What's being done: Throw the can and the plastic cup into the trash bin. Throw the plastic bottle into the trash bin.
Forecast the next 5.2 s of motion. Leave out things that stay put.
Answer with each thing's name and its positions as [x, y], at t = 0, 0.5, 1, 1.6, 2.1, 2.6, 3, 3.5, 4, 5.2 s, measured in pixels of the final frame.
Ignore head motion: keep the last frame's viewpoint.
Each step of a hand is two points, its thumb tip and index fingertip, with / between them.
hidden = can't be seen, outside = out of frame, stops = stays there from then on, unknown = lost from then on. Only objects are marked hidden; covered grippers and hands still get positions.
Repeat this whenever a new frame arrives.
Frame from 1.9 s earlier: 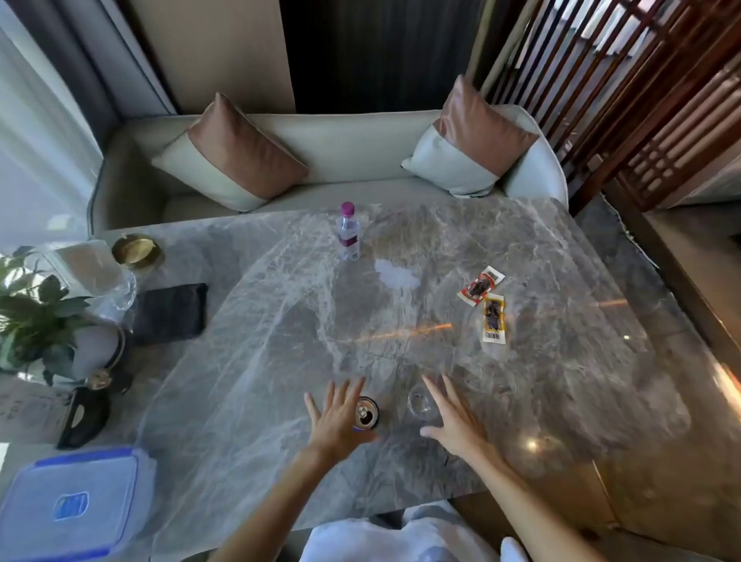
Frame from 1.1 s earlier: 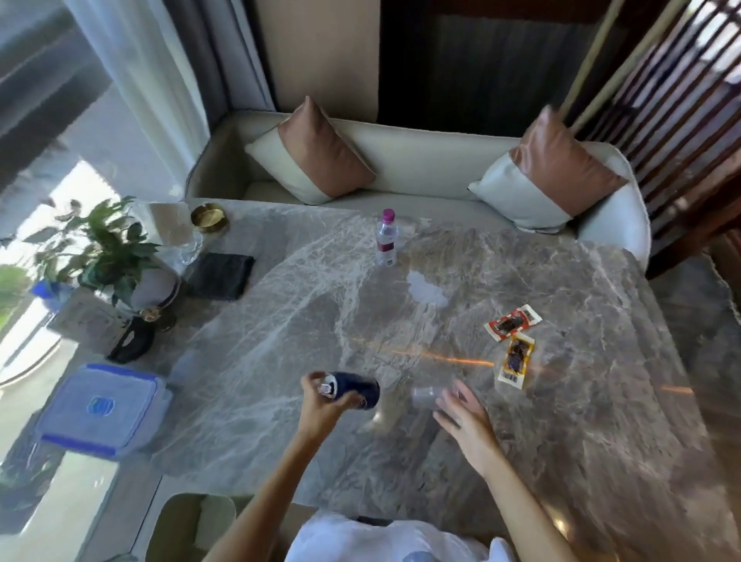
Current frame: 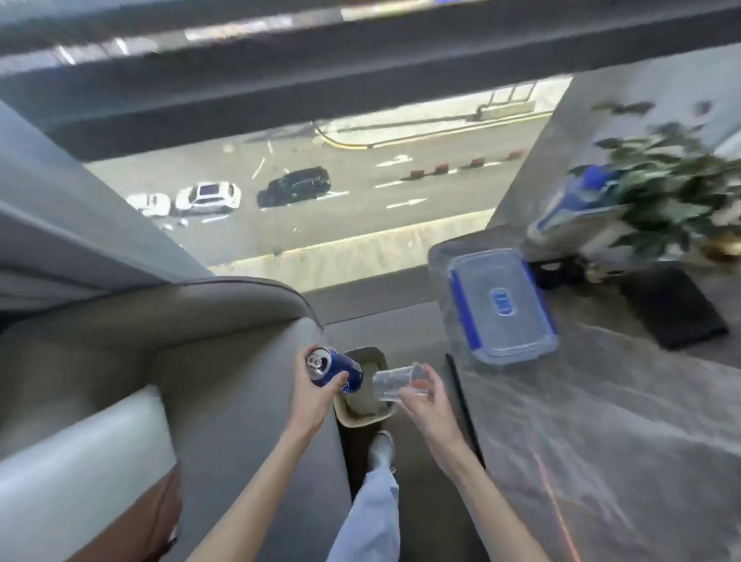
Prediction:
blue drink can: [335, 370] [347, 386] [360, 388] [355, 399] stops
clear plastic cup: [398, 382] [379, 386] hidden hidden hidden hidden hidden hidden hidden hidden
plastic bottle with purple cap: outside outside outside outside outside outside outside outside outside [628, 405]
left hand: [346, 382]/[326, 352] [352, 384]/[334, 369] [361, 388]/[346, 370] [345, 389]/[347, 385] [473, 514]/[468, 483] outside outside outside outside [623, 412]/[616, 383]
right hand: [398, 394]/[418, 368] [372, 385]/[377, 399] [367, 376]/[372, 389] [358, 384]/[378, 356] [509, 537]/[541, 489] outside outside outside outside outside

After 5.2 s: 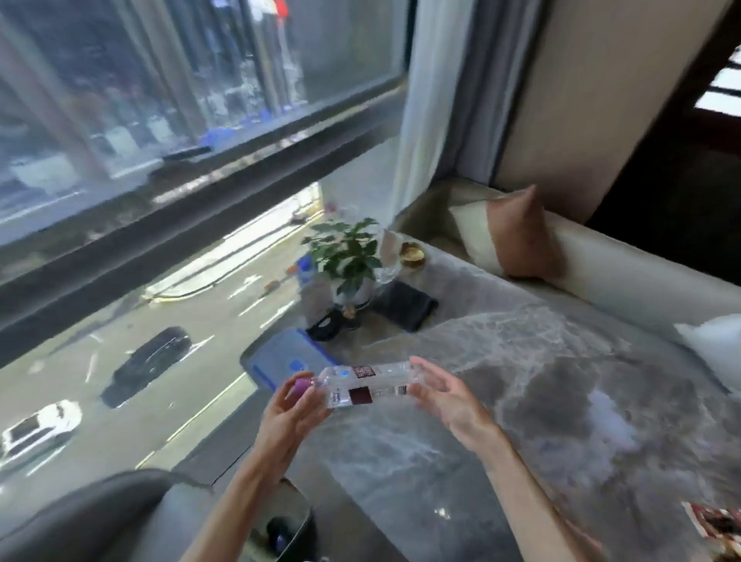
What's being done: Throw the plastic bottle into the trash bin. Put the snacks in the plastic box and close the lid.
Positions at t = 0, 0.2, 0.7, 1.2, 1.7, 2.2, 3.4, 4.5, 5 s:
plastic bottle with purple cap: [359, 385] [299, 426] [235, 519] [278, 524] [291, 527] [270, 510] stops
clear plastic box with blue latches: [289, 362] [289, 362] [289, 362] [289, 362] [289, 362] [289, 362] [289, 362] [289, 362] [298, 376]
left hand: [315, 395]/[317, 381] [239, 456]/[242, 444] [156, 559]/[158, 557] [223, 532]/[228, 535] [246, 504]/[252, 508] [252, 511]/[251, 509] [388, 498]/[394, 479] [367, 362]/[380, 360] [262, 335]/[263, 335]
right hand: [406, 388]/[409, 359] [348, 411]/[345, 390] [246, 504]/[240, 467] [275, 495]/[282, 489] [283, 504]/[286, 507] [276, 498]/[280, 495] [477, 522]/[475, 503] [450, 421]/[450, 415] [333, 387]/[344, 393]

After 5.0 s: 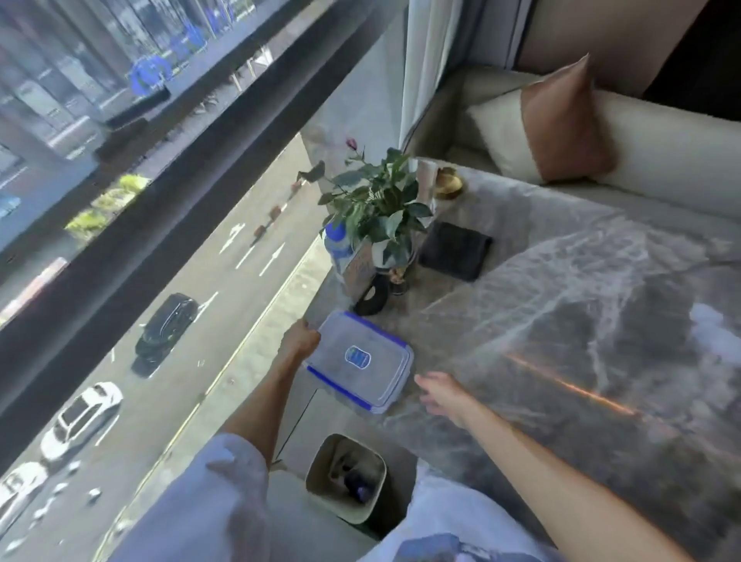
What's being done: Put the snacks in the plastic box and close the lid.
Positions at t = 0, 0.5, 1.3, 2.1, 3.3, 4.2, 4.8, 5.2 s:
clear plastic box with blue latches: [360, 363] [383, 370] [722, 476] [721, 489] [717, 503] [723, 503] [714, 510] [654, 455]
clear box lid with blue label: [358, 358] [384, 366] [735, 476] [740, 491] outside outside outside outside
left hand: [314, 336]/[312, 331] [349, 355]/[348, 358] [710, 460]/[727, 454] outside [726, 502]/[733, 503] outside outside [635, 459]/[621, 434]
right hand: [415, 377]/[424, 376] [433, 384]/[433, 382] outside outside outside outside outside outside

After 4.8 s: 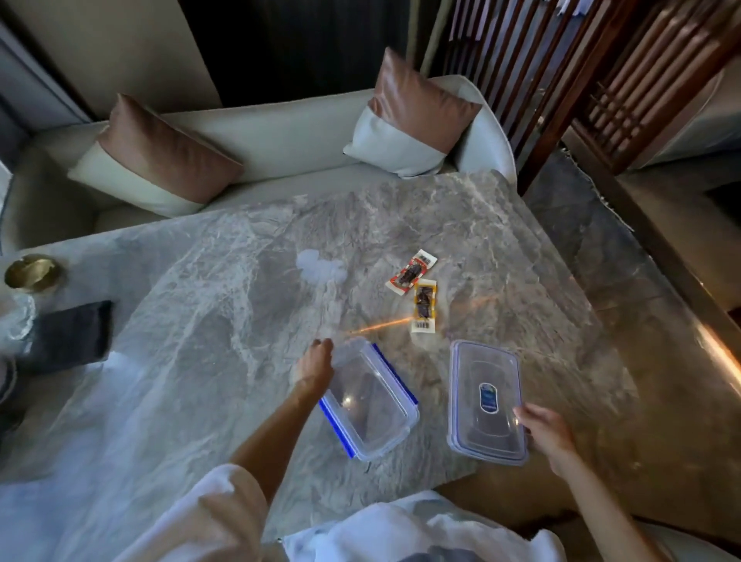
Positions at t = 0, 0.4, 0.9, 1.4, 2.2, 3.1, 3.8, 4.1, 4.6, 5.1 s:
clear plastic box with blue latches: [366, 399] [310, 394] [309, 395] [315, 399] stops
clear box lid with blue label: [487, 400] [413, 382] [388, 378] stops
red snack packet: [411, 272] [411, 272] [411, 272] [415, 268] [349, 315] [270, 374] [312, 374] [310, 379] hidden hidden
yellow snack packet: [424, 306] [424, 306] [424, 306] [424, 301] [404, 326] [287, 379] [314, 389] [314, 393] [321, 393] [322, 396]
left hand: [324, 360]/[331, 348] [255, 427]/[250, 410] [254, 411]/[248, 405] [393, 273]/[393, 273] [350, 324]/[344, 319] [249, 393]/[258, 373] [277, 397]/[281, 394] [287, 405]/[292, 396] [280, 405]/[283, 395] [281, 402]/[277, 387]
right hand: [513, 410]/[510, 408] [441, 384]/[443, 385] [411, 371]/[420, 363] [424, 301]/[439, 309] [406, 331]/[406, 328] [291, 357]/[293, 357] [336, 385]/[328, 378] [335, 385]/[326, 376] [332, 387]/[329, 379] [334, 392]/[335, 377]

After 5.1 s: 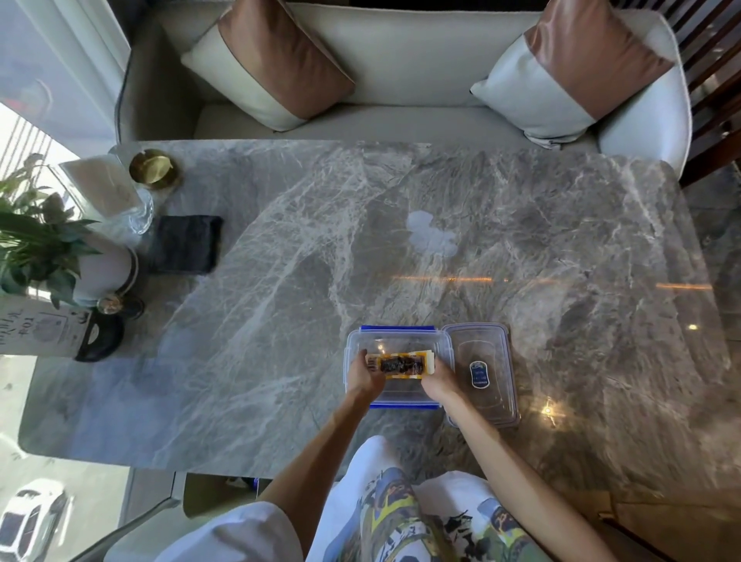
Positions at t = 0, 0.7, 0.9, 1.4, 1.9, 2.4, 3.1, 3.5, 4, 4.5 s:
clear box lid with blue label: [479, 374] [479, 374] [479, 374] [480, 375] [493, 371] [418, 310] [402, 367] stops
left hand: [376, 373]/[370, 354] [377, 371]/[377, 353] [377, 356]/[388, 357] [479, 328]/[482, 323] [488, 326]/[487, 317] [373, 312]/[364, 309] [355, 375]/[343, 375] [354, 375]/[346, 370] [352, 375]/[343, 368] [366, 345]/[345, 328]
right hand: [428, 377]/[426, 359] [426, 382]/[421, 366] [439, 375]/[436, 372] [508, 434]/[499, 428] [512, 428]/[505, 432] [470, 330]/[480, 317] [448, 372]/[453, 356] [448, 372]/[455, 356] [446, 363]/[456, 358] [435, 335]/[444, 344]

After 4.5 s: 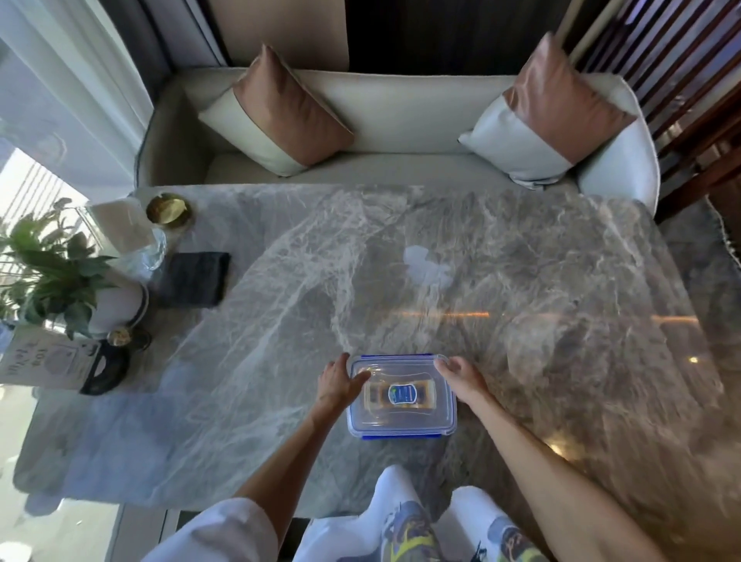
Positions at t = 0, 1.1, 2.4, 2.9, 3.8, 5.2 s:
clear plastic box with blue latches: [402, 399] [403, 400] [405, 400] [402, 398] [402, 401] [371, 400]
clear box lid with blue label: [402, 394] [404, 394] [404, 396] [404, 398] [404, 401] [370, 399]
yellow snack packet: [399, 394] [402, 401] [405, 391] [400, 391] [399, 395] [373, 399]
left hand: [367, 372]/[347, 357] [385, 371]/[384, 348] [368, 411]/[359, 425] [370, 414]/[372, 430] [383, 424]/[383, 428] [351, 418]/[341, 407]
right hand: [434, 361]/[443, 371] [414, 381]/[414, 340] [429, 415]/[438, 421] [434, 412]/[425, 434] [419, 377]/[431, 348] [402, 417]/[396, 405]

